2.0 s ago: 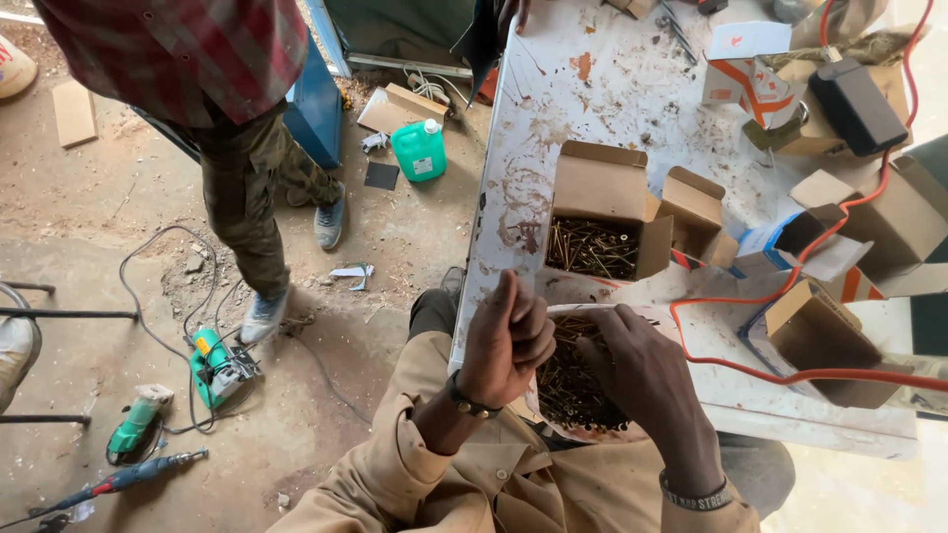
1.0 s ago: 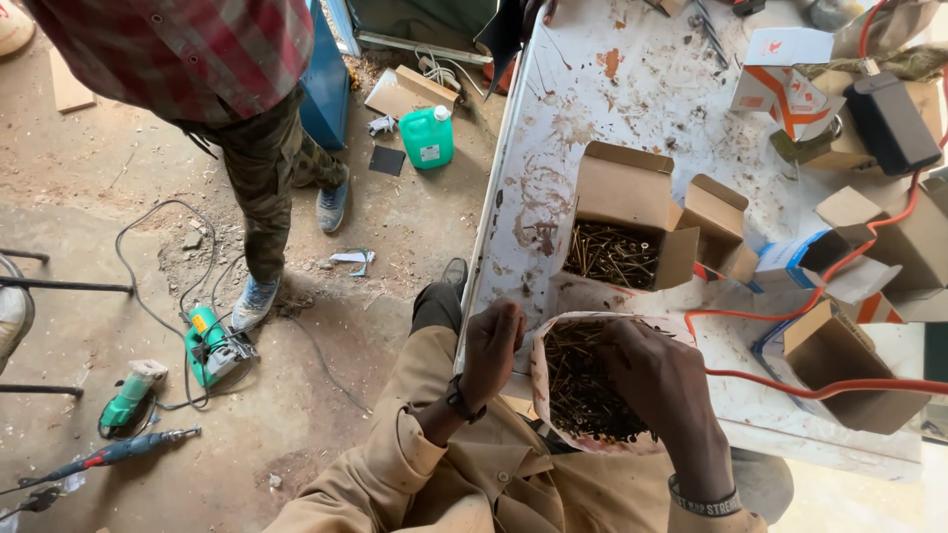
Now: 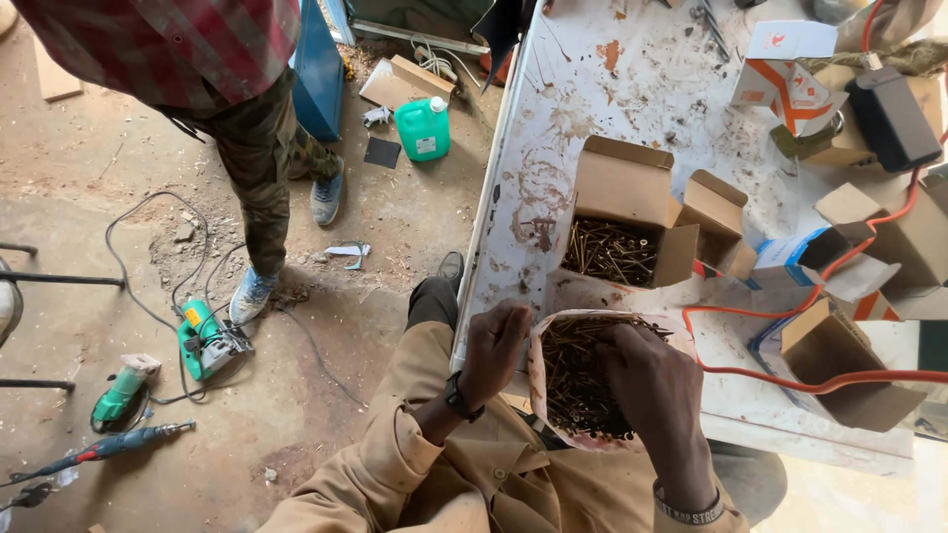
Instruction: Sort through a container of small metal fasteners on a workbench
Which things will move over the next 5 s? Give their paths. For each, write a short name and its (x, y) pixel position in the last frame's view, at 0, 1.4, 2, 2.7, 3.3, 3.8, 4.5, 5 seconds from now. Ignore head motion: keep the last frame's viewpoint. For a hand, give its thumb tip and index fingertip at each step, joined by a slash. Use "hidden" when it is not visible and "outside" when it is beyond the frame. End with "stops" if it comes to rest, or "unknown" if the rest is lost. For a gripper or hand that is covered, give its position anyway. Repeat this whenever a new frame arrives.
bunch of brass screws: hidden (618, 356) (605, 361) (626, 351) (654, 361) (616, 353) (634, 335) (634, 344)
right hand: (608, 350)/(617, 347) (585, 354)/(585, 339) (592, 351)/(597, 345) (618, 360)/(622, 365) (657, 366)/(635, 326) (589, 353)/(596, 332) (605, 350)/(600, 339) (584, 386)/(557, 367)

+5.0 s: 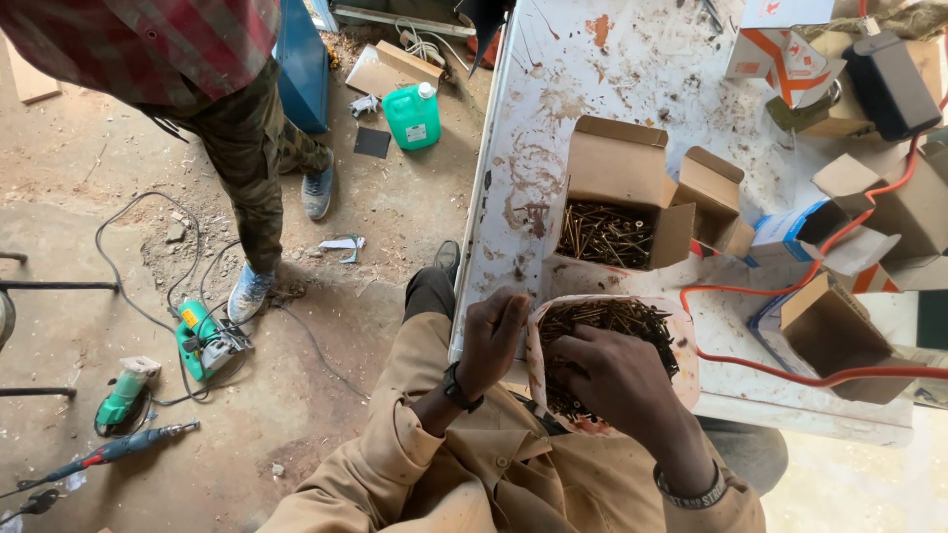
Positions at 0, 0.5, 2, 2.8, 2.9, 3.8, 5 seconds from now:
bunch of brass screws: (630, 329) (630, 339) hidden (628, 336) (610, 335) (596, 328) hidden
right hand: (582, 373)/(553, 355) (630, 337)/(615, 333) (550, 349)/(557, 332) (624, 331)/(608, 323) (570, 346)/(576, 331) (584, 333)/(571, 322) (596, 331)/(594, 321)

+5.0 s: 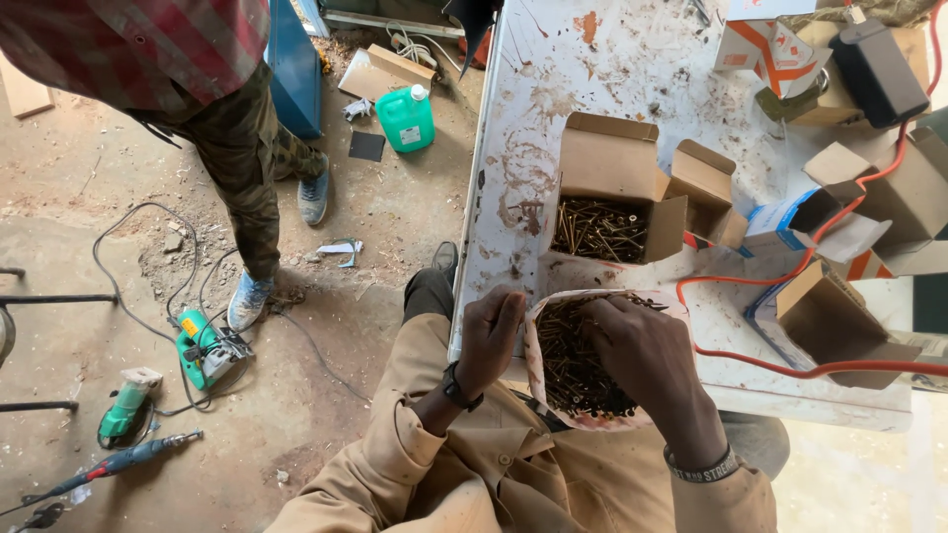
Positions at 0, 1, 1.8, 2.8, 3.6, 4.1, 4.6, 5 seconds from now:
bunch of brass screws: hidden hidden hidden (655, 332) (635, 329) (623, 327) (662, 330) (652, 324)
right hand: (593, 325)/(590, 315) (593, 327)/(592, 311) (599, 322)/(607, 319) (655, 334)/(634, 333) (583, 334)/(577, 312) (615, 331)/(601, 331) (641, 347)/(631, 333) (616, 334)/(614, 331)

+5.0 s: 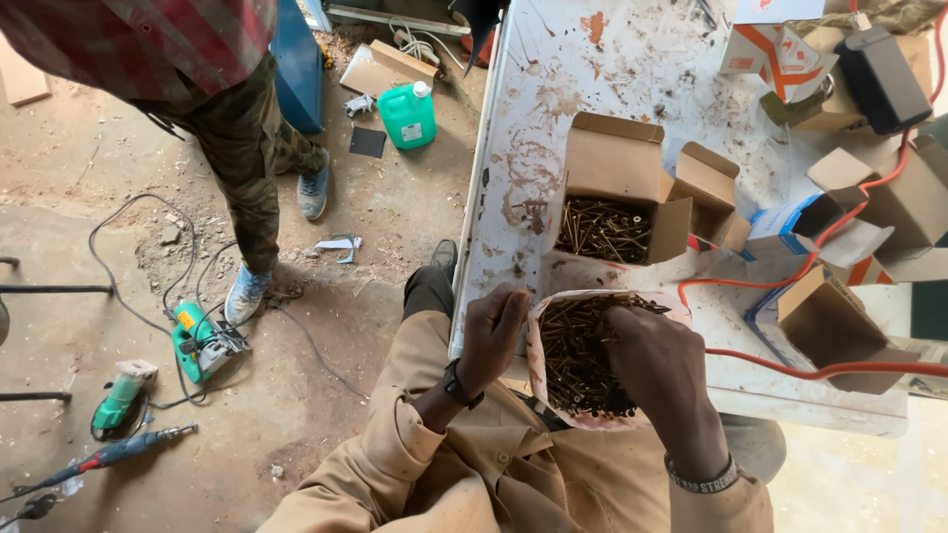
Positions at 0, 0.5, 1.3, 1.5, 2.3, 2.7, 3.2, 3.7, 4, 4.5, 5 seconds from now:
bunch of brass screws: (658, 324) (647, 318) (782, 339) (740, 331) hidden hidden (670, 348) (664, 339) (661, 334) (655, 326) (642, 333)
single long silver screw: hidden (619, 321) (729, 334) (708, 338) hidden hidden hidden (707, 333) stops
right hand: (620, 335)/(618, 331) (630, 322)/(613, 313) (737, 332)/(734, 317) (710, 327)/(719, 295) (798, 331)/(781, 356) (628, 343)/(615, 333) (681, 301)/(662, 327) (600, 313)/(593, 305) (601, 319)/(595, 320) (622, 325)/(613, 317) (642, 317)/(624, 312)

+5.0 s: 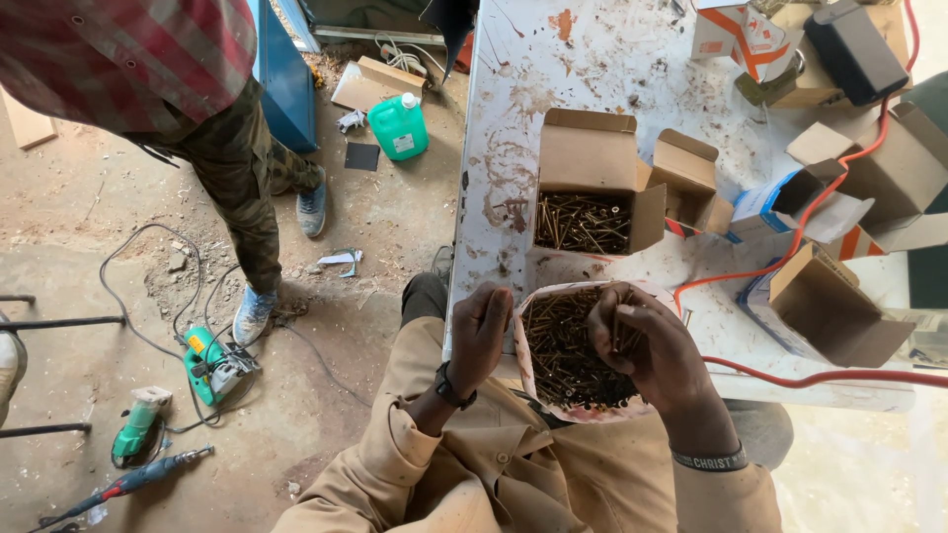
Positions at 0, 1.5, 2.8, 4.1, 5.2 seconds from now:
bunch of brass screws: (622, 323) (614, 325) (615, 330) (635, 331) (577, 341)
right hand: (620, 307)/(603, 303) (604, 316)/(596, 306) (582, 324)/(580, 314) (625, 309)/(621, 323) (574, 342)/(570, 333)

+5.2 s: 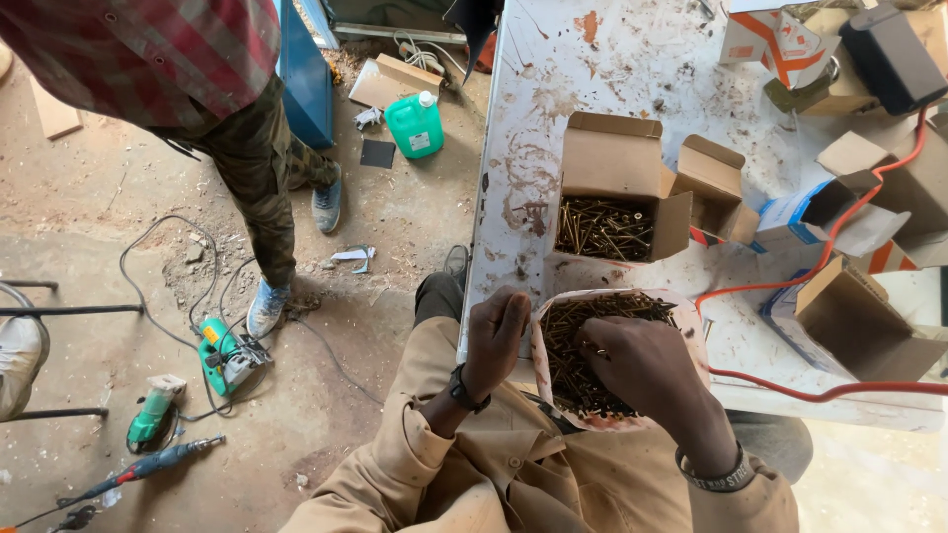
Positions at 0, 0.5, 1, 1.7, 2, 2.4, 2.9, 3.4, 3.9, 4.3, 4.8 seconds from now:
bunch of brass screws: (595, 349) (669, 331) (591, 341) (634, 328) (629, 327) (622, 324) (628, 329) (635, 333) (668, 331) (632, 329) (668, 346)
right hand: (592, 351)/(588, 341) (682, 311)/(667, 304) (569, 341)/(572, 325) (628, 311)/(611, 314) (558, 345)/(562, 329) (589, 328)/(582, 324) (557, 363)/(566, 345) (591, 329)/(596, 320) (635, 327)/(639, 332) (601, 329)/(604, 312) (655, 307)/(647, 314)

